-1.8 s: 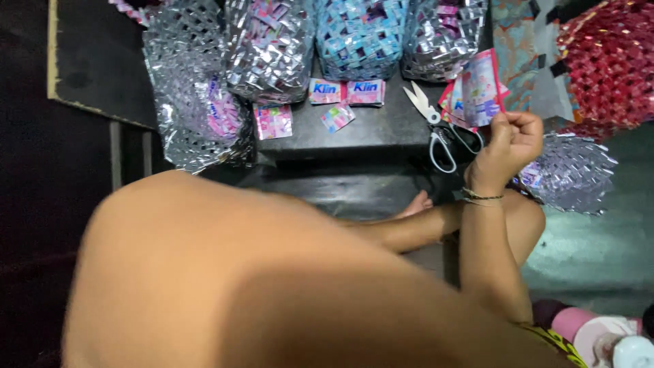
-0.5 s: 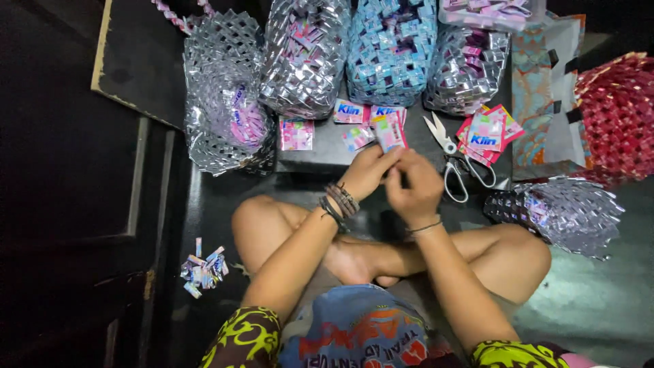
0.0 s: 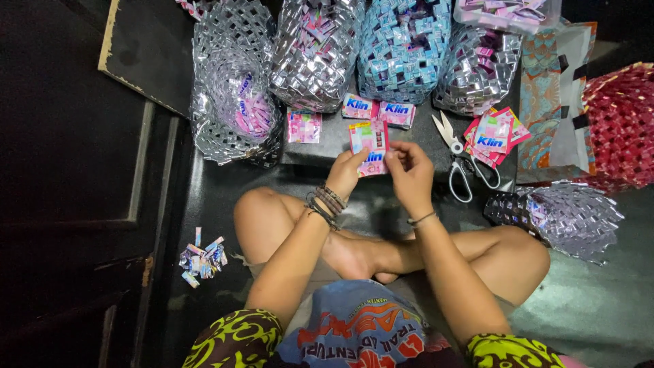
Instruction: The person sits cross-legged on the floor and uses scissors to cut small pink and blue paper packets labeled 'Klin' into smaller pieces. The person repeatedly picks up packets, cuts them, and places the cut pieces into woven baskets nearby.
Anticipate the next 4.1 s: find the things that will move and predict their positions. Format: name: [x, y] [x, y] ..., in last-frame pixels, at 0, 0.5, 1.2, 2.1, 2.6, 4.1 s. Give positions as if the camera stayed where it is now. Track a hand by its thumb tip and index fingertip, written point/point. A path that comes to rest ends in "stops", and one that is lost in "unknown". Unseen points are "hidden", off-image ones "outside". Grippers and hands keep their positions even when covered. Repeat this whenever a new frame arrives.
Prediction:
black and white scissors: [459, 152] [459, 152] [457, 151] [414, 187] [414, 182] [417, 180]
pink Klin packet: [370, 147] [373, 154] [371, 147] [362, 148] [368, 153] [379, 158]
left hand: [370, 143]/[374, 153] [372, 157]/[369, 154] [366, 152]/[364, 155] [358, 149]/[354, 150] [364, 155]/[360, 156] [372, 158]/[368, 160]
right hand: [388, 154]/[390, 145] [386, 156]/[386, 156] [455, 182]/[473, 161] [415, 213]/[419, 185] [414, 207]/[418, 184] [417, 202]/[420, 184]

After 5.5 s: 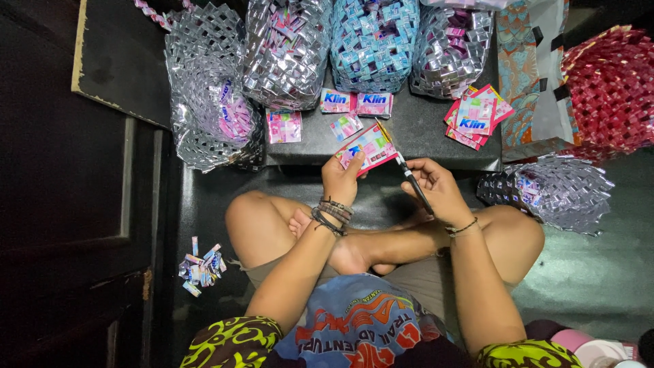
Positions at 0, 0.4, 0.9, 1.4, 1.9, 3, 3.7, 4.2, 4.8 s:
black and white scissors: [403, 165] [401, 164] [430, 140] [429, 137] [422, 132] stops
pink Klin packet: [367, 149] [366, 150] [356, 143] [351, 144] [340, 143] [325, 153] [358, 165] [369, 171] [372, 172]
small pink, blue and green packet piece: [345, 126] [345, 126] [345, 126] [345, 126] hidden [342, 126] [351, 150] [363, 156] [366, 154]
left hand: [362, 153]/[360, 157] [360, 153]/[358, 157] [343, 144]/[347, 149] [323, 142]/[340, 150] [322, 160]/[335, 159] [316, 152]/[318, 157] [345, 152]/[351, 163] [357, 160]/[366, 170] [365, 163]/[369, 164]
right hand: [402, 185]/[405, 166] [401, 185]/[405, 167] [422, 164]/[443, 144] [425, 166]/[444, 145] [355, 164]/[355, 153] [351, 128]/[353, 115] [372, 145]/[372, 140] [378, 149]/[384, 147] [386, 148]/[395, 147]

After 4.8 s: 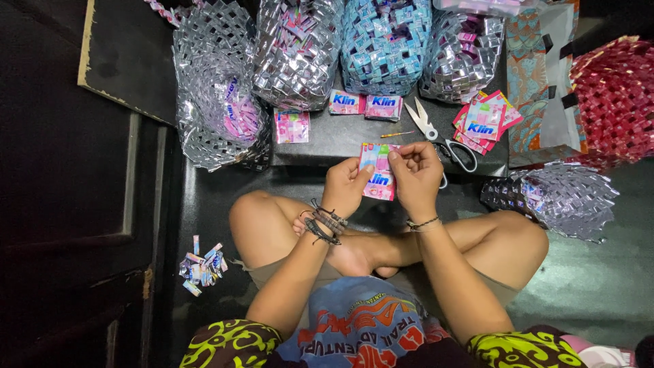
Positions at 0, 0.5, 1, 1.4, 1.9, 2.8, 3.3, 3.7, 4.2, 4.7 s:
left hand: [372, 167]/[376, 167] [374, 168]/[376, 174] [379, 168]/[381, 173] [381, 166]/[382, 172] [380, 168]/[383, 171] [381, 167]/[382, 169] [380, 167]/[381, 170] [373, 162]/[376, 168] [361, 160]/[369, 165] [360, 166]/[360, 171]
right hand: [393, 152]/[402, 151] [394, 152]/[403, 152] [398, 149]/[397, 142] [399, 151]/[390, 134] [400, 152]/[386, 142] [414, 150]/[403, 137] [411, 149]/[403, 138] [421, 148]/[413, 136] [439, 168]/[450, 151] [434, 172]/[447, 147]

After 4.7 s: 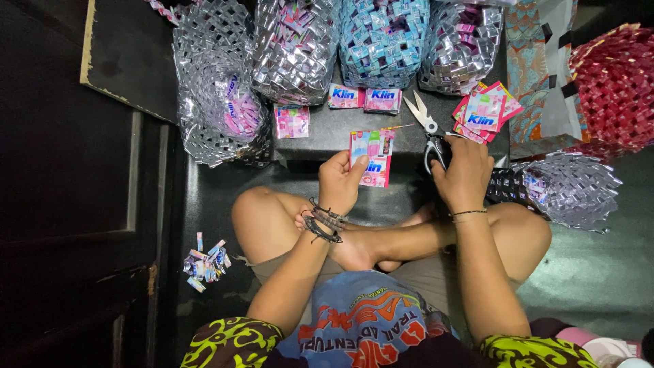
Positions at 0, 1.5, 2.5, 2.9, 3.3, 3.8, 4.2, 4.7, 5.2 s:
black and white scissors: [432, 130] [432, 145] [448, 131] [444, 164] [405, 191] [402, 184] stops
pink Klin packet: [372, 162] [381, 145] [401, 163] [376, 138] [377, 128] [382, 134] [383, 136] stops
small pink, blue and green packet piece: [366, 144] [364, 136] [382, 167] [361, 148] [363, 142] [367, 146] [368, 148] [374, 155] [372, 152]
left hand: [359, 160]/[360, 164] [375, 152]/[372, 138] [390, 162]/[386, 163] [365, 144]/[363, 142] [365, 135]/[361, 132] [369, 141]/[367, 136] [371, 142]/[369, 135] [367, 133]/[373, 116] [369, 131]/[372, 127]
right hand: [434, 165]/[446, 140] [414, 170]/[426, 160] [416, 163]/[442, 142] [428, 190]/[440, 165] [403, 217]/[407, 191] [399, 210]/[404, 186] [400, 210]/[405, 187] stops

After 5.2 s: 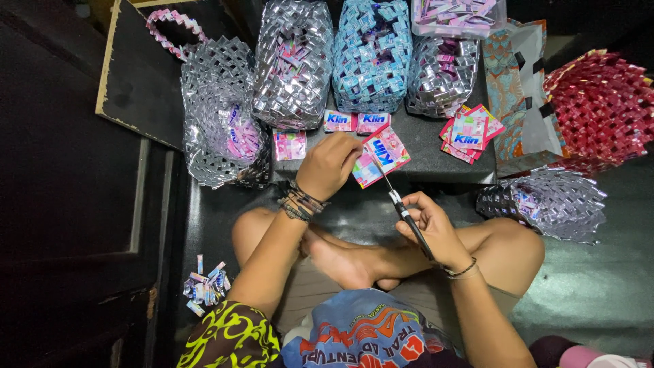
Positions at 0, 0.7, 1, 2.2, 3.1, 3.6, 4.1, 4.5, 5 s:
black and white scissors: [396, 200] [406, 191] [405, 189] [395, 189] [396, 181] [394, 176] [428, 166] [427, 152] [422, 151]
pink Klin packet: [378, 156] [395, 144] [394, 143] [383, 146] [386, 147] [386, 144] [342, 144] [336, 149] [362, 159]
small pink, blue and green packet piece: [364, 170] [342, 158] stops
left hand: [360, 151]/[363, 147] [335, 148]/[336, 145] [339, 146]/[337, 147] [361, 148]/[360, 164] [367, 149]/[365, 167] [369, 147]/[366, 164] [336, 144]/[341, 145] [335, 148]/[339, 150] [355, 155]/[358, 178]
right hand: [398, 224]/[401, 206] [404, 212]/[407, 199] [403, 211]/[407, 198] [393, 211]/[399, 197] [393, 203]/[399, 190] [391, 198]/[398, 183] [415, 188]/[444, 172] [425, 179]/[439, 159] [362, 173]/[364, 172]

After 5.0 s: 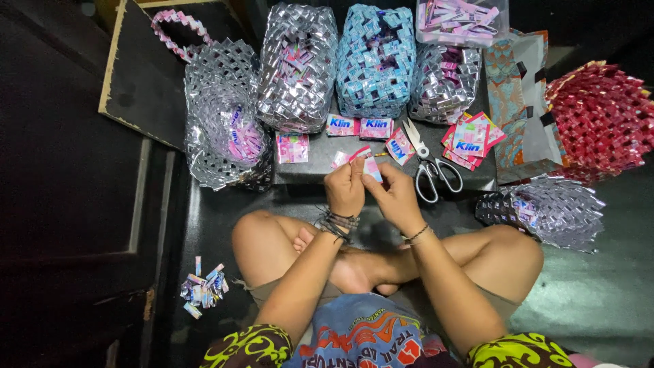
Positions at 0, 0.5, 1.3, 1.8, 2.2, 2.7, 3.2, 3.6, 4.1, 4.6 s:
left hand: [358, 159]/[360, 182] [355, 162]/[356, 187] [371, 162]/[368, 183] [364, 153]/[369, 169] [355, 149]/[357, 166] [348, 148]/[354, 161] [356, 147]/[356, 160] [339, 146]/[357, 164] [364, 149]/[369, 157] [356, 147]/[364, 155]
right hand: [365, 177]/[367, 177] [370, 171]/[375, 185] [368, 166]/[371, 183] [381, 149]/[377, 168] [363, 148]/[361, 168] [362, 146]/[354, 161] [361, 149]/[357, 165] [388, 134]/[383, 161] [378, 143]/[372, 162] [365, 153]/[364, 170]

